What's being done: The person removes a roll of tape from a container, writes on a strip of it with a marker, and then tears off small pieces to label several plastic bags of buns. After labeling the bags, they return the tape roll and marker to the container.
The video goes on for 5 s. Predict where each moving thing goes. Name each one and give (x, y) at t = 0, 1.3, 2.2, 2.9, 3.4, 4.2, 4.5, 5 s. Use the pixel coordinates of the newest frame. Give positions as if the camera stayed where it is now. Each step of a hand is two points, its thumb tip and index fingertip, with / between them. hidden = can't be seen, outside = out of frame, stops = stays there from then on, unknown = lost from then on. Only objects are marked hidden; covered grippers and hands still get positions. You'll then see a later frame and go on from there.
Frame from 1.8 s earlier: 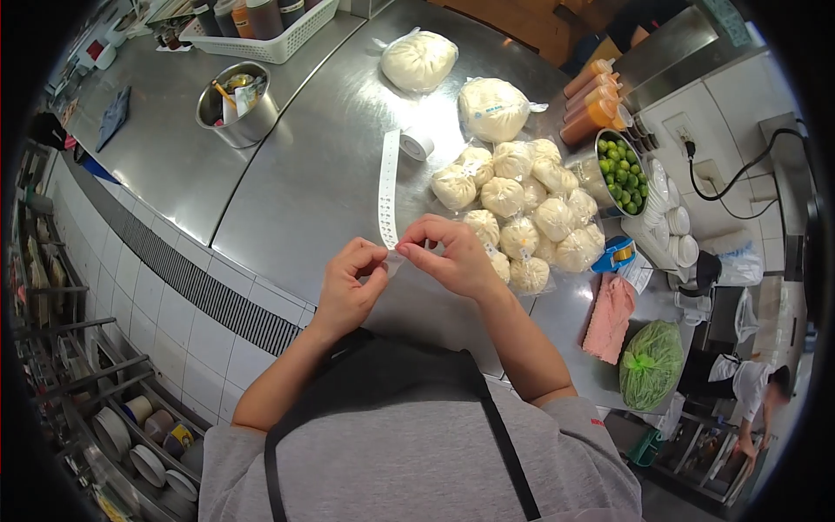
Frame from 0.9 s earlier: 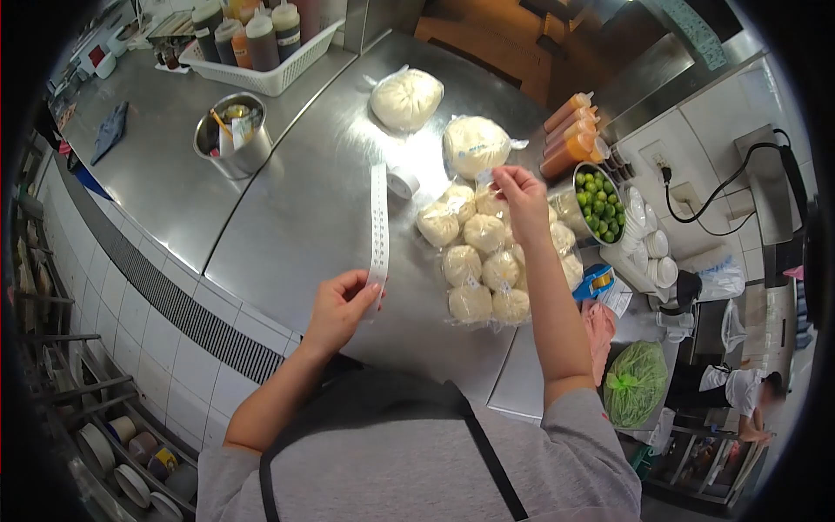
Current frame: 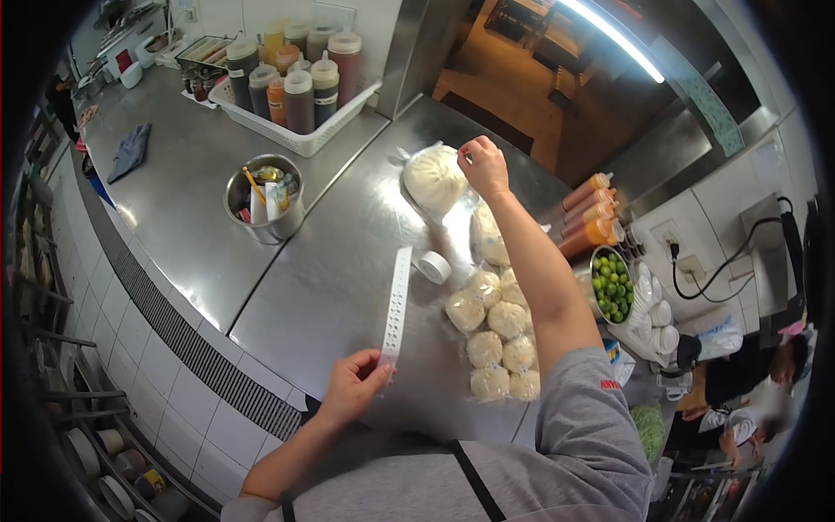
white label tape roll: (432, 266) (451, 287) (456, 289) (452, 283) (449, 283) (462, 284) (461, 284) (444, 283)
small clear bag of two buns: (511, 305) (511, 305) (511, 305) (514, 304) (449, 357) stops
left hand: (389, 367)/(394, 362) (417, 381)/(424, 361) (434, 375)/(436, 348) (418, 370)/(417, 338) (409, 360)/(412, 331) (423, 376)/(436, 347) (429, 377)/(437, 345) (410, 371)/(415, 342)
right hand: (462, 153)/(465, 154) (438, 371)/(440, 365) (457, 370)/(463, 369) (505, 322)/(531, 296) (469, 375)/(479, 347) (483, 368)/(488, 363) (568, 361)/(576, 352) (550, 368)/(572, 345)

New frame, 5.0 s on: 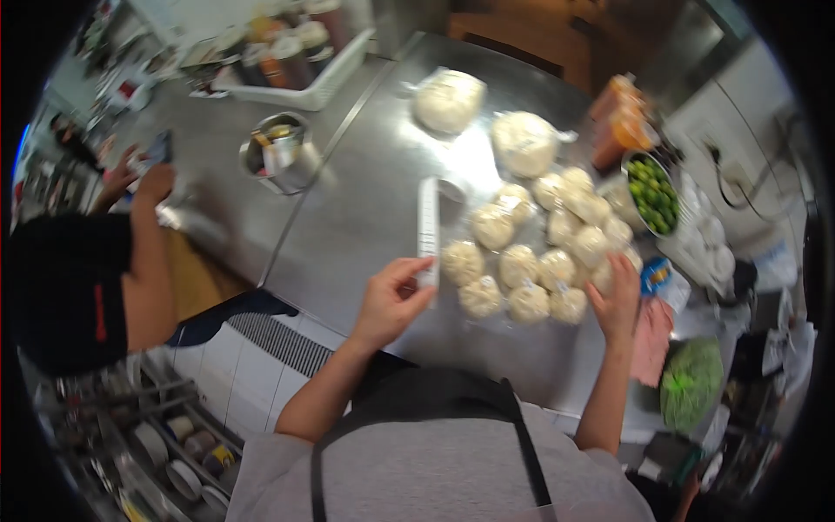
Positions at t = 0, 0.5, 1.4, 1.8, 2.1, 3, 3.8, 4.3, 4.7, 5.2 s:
white label tape roll: (450, 191) (456, 186) (471, 187) (453, 191) (469, 192) (481, 193) (480, 194) (473, 194) stops
small clear bag of two buns: (613, 270) (492, 147) (461, 160) stops
small clear bag of two buns: (616, 232) (616, 232) (616, 232) (616, 232) (616, 232) (616, 232) (623, 246) (494, 356) stops
left hand: (427, 287)/(428, 256) (434, 299)/(440, 271) (432, 283)/(431, 249) (429, 279)/(420, 236) (433, 294)/(435, 253) (439, 295)/(445, 254) (444, 290)/(449, 255) (446, 291)/(452, 255) (444, 292)/(445, 252) (441, 294)/(443, 256)
right hand: (593, 287)/(613, 258) (500, 173)/(507, 141) (581, 168)/(579, 157) (444, 279)/(444, 265) (451, 282)/(451, 275) (616, 274)/(621, 271) (621, 263)/(637, 244) (500, 347)/(507, 318) (455, 287)/(458, 281) (480, 308)/(486, 304)

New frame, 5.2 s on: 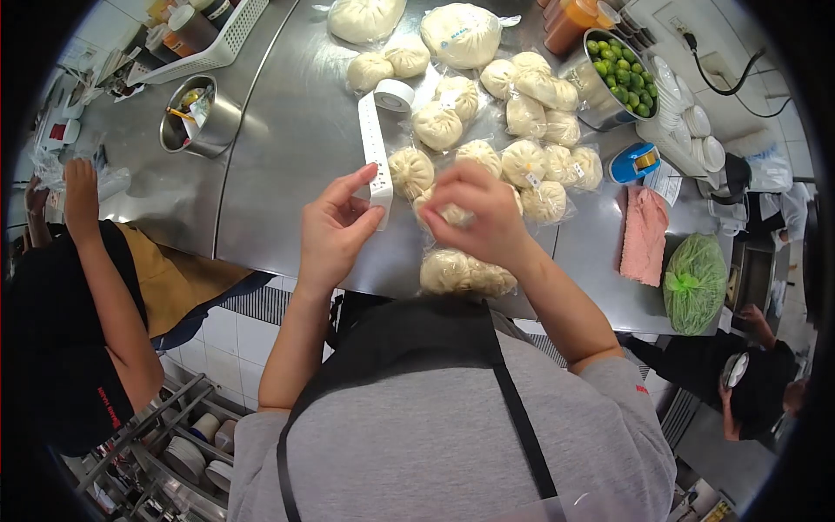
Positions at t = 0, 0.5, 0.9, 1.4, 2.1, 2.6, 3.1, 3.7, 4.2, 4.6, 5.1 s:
white label tape roll: (393, 95) (382, 90) (378, 85) (375, 84) (406, 69) (394, 73) (396, 77) (375, 79) (386, 77) (406, 77) (390, 85)
left hand: (382, 213)/(376, 168) (374, 202)/(366, 163) (375, 199)/(365, 155) (372, 198)/(373, 166) (391, 187)/(385, 148) (376, 177)/(371, 139) (380, 173)/(374, 141) (370, 167)/(352, 131) (372, 171)/(365, 138) (365, 171)/(362, 137) (370, 167)/(357, 127)
right hand: (429, 220)/(434, 213) (459, 258)/(466, 252) (391, 189)/(396, 178) (380, 182)/(380, 172) (400, 172)/(406, 163) (564, 65)/(568, 62) (588, 75)/(584, 69) (383, 161)/(378, 147) (380, 159)/(381, 148) (538, 111)/(545, 102) (534, 119)/(533, 109)

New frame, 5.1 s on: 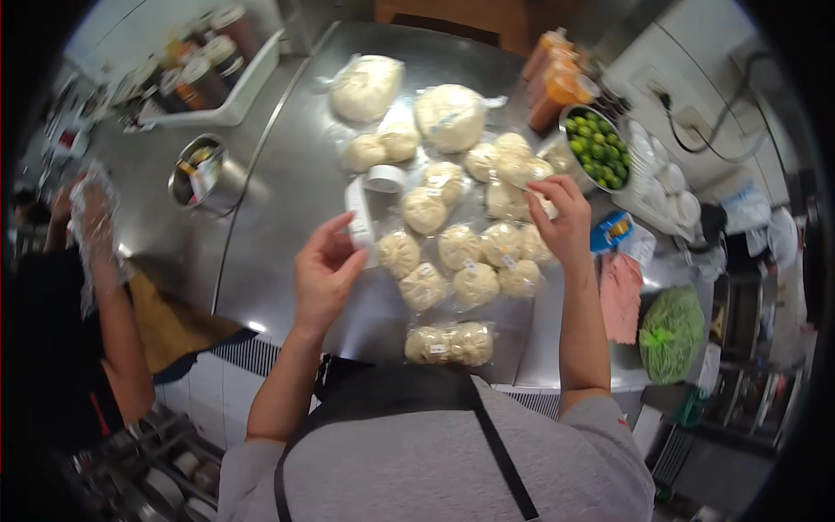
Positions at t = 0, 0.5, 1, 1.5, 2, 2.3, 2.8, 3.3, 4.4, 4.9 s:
left hand: (364, 251)/(354, 213) (362, 254)/(352, 211) (351, 241)/(358, 224) (355, 240)/(359, 217) (362, 246)/(356, 215) (353, 250)/(350, 222) (349, 253)/(348, 233) (340, 259)/(336, 235) (325, 216)/(341, 182) (389, 210)/(389, 206)
right hand: (509, 206)/(508, 198) (370, 239)/(369, 230) (370, 238)/(376, 232) (373, 233)/(378, 227) (406, 192)/(404, 192) (496, 131)/(500, 128) (480, 132)/(488, 133) (454, 181)/(459, 179) (387, 230)/(388, 220) (404, 211)/(406, 215)

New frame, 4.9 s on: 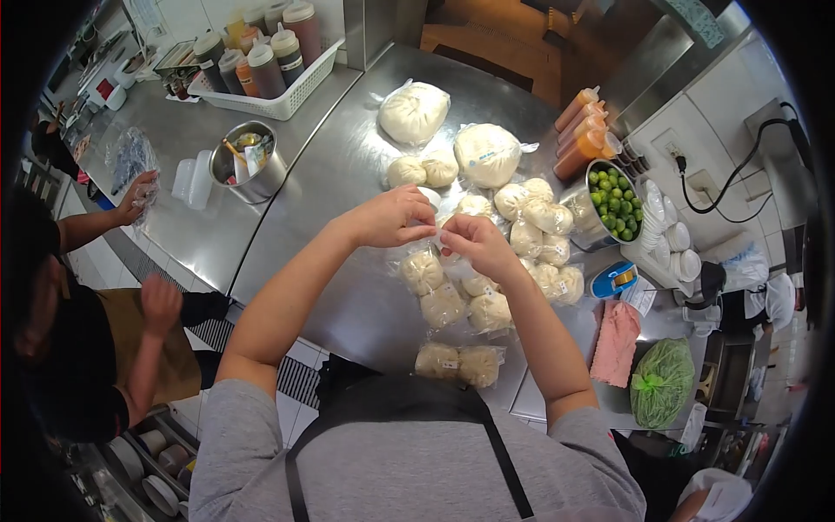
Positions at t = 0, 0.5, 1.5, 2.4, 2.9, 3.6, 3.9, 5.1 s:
white label tape roll: (427, 200) (436, 194) (437, 190) (401, 229) (408, 240) (445, 253) (441, 249) (415, 246)
left hand: (427, 233)/(427, 229) (445, 209)/(442, 208) (431, 210)/(433, 187) (382, 259)/(382, 233) (393, 275)/(390, 229) (416, 262)/(434, 229) (425, 268)/(427, 251) (429, 280)/(411, 215)
right hand: (442, 236)/(441, 240) (456, 205)/(450, 214) (450, 215)/(467, 167) (402, 255)/(400, 225) (413, 275)/(419, 250) (438, 272)/(453, 240) (446, 276)/(458, 234) (452, 265)/(458, 257)

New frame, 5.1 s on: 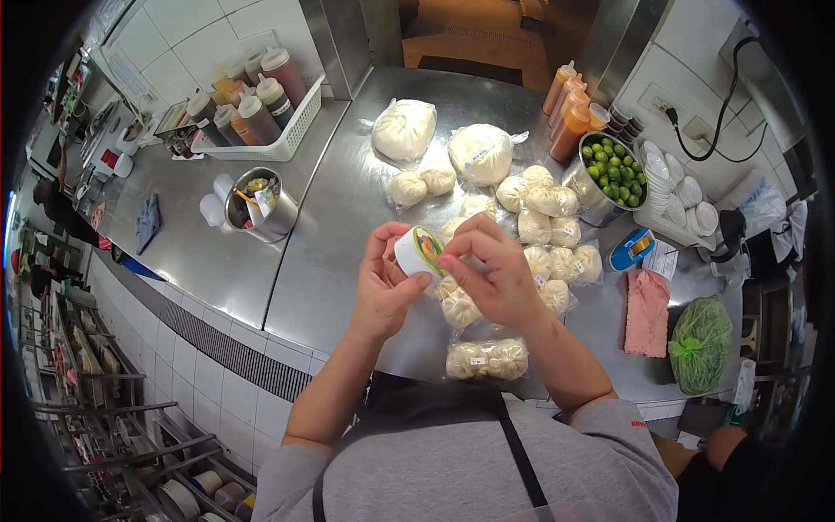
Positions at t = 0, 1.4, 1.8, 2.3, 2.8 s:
white label tape roll: (420, 253) hidden (257, 222) stops
stacked translucent plastic cups: (217, 201) (217, 201) (217, 201) (229, 198) (232, 178)
left hand: (430, 279)/(404, 224) (343, 257)/(391, 225) (247, 257)/(243, 243) (223, 216)/(211, 189) (230, 183)/(236, 188)
right hand: (446, 261)/(449, 253) (413, 312)/(397, 290) (427, 287)/(430, 301) (293, 262)/(297, 272) (278, 215)/(286, 222)

